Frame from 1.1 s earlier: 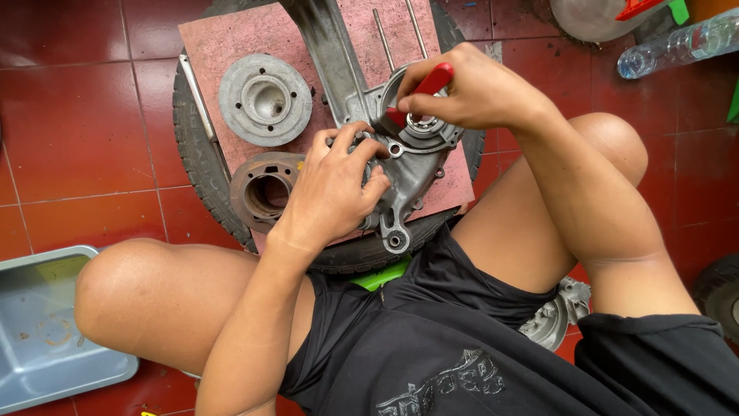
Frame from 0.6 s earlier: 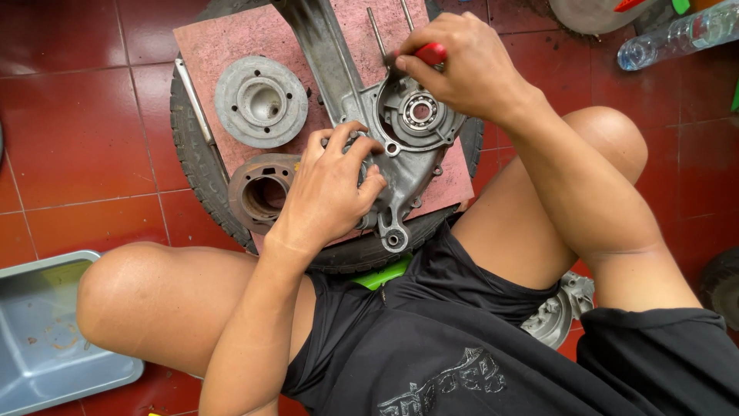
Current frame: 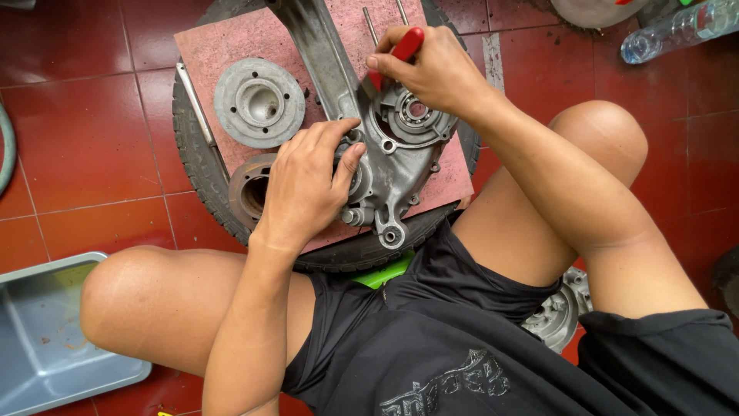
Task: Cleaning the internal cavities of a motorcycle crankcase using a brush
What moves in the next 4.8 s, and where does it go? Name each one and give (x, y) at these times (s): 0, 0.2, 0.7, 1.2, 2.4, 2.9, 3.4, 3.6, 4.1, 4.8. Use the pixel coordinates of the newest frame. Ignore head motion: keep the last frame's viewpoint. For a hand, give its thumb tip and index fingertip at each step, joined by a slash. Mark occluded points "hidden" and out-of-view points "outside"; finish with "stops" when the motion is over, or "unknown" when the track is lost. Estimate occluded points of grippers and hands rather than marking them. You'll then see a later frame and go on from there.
red-handled paintbrush: (390, 64) (374, 66) (369, 56) (394, 92) (419, 140) (526, 113) (500, 171) (513, 155) (479, 199) (473, 184)
gray metal crankcase: (373, 131) (372, 130) (369, 133) (369, 131) (375, 131) (380, 129) (389, 128) (392, 127) (391, 129) (384, 132)
left hand: (363, 150)/(356, 124) (362, 150)/(355, 129) (356, 158)/(343, 138) (323, 149)/(319, 139) (330, 136)/(317, 137) (390, 212)/(375, 139) (383, 194)/(374, 139) (385, 195)/(379, 141) stops
right hand: (367, 62)/(379, 68) (359, 78)/(361, 73) (359, 73)/(355, 59) (378, 86)/(381, 90) (406, 152)/(409, 147) (505, 121)/(502, 117) (503, 199)/(490, 193) (513, 175)/(509, 173) (482, 220)/(481, 217) (462, 198)/(461, 193)

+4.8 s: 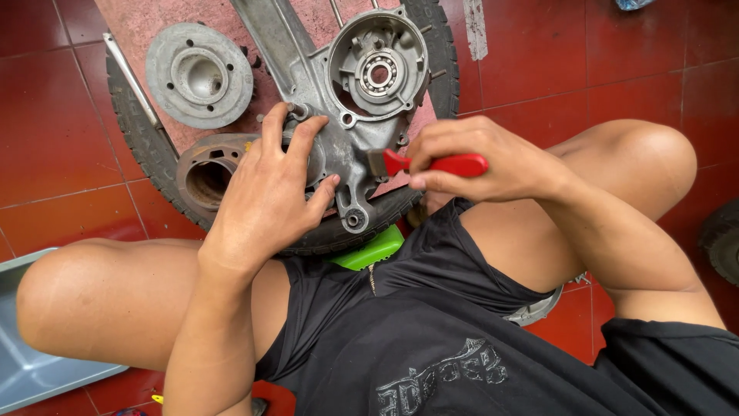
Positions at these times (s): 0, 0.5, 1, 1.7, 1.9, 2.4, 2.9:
red-handled paintbrush: (427, 164) (415, 164) (413, 155) (455, 67) (471, 53) (497, 18) (434, 49)
gray metal crankcase: (329, 106) (321, 110) (315, 116) (320, 110) (323, 107) (339, 103) (328, 109)
left hand: (334, 178)/(321, 122) (318, 228)/(302, 109) (319, 190)/(309, 126) (324, 180)/(327, 123) (334, 175)/(335, 122) (373, 167)/(367, 113) (351, 172)/(351, 121)
right hand: (415, 181)/(416, 174) (399, 182)/(403, 179) (389, 175)/(404, 169) (436, 63)/(452, 70) (458, 42)/(470, 51) (479, 11)/(485, 14) (409, 57)/(415, 45)

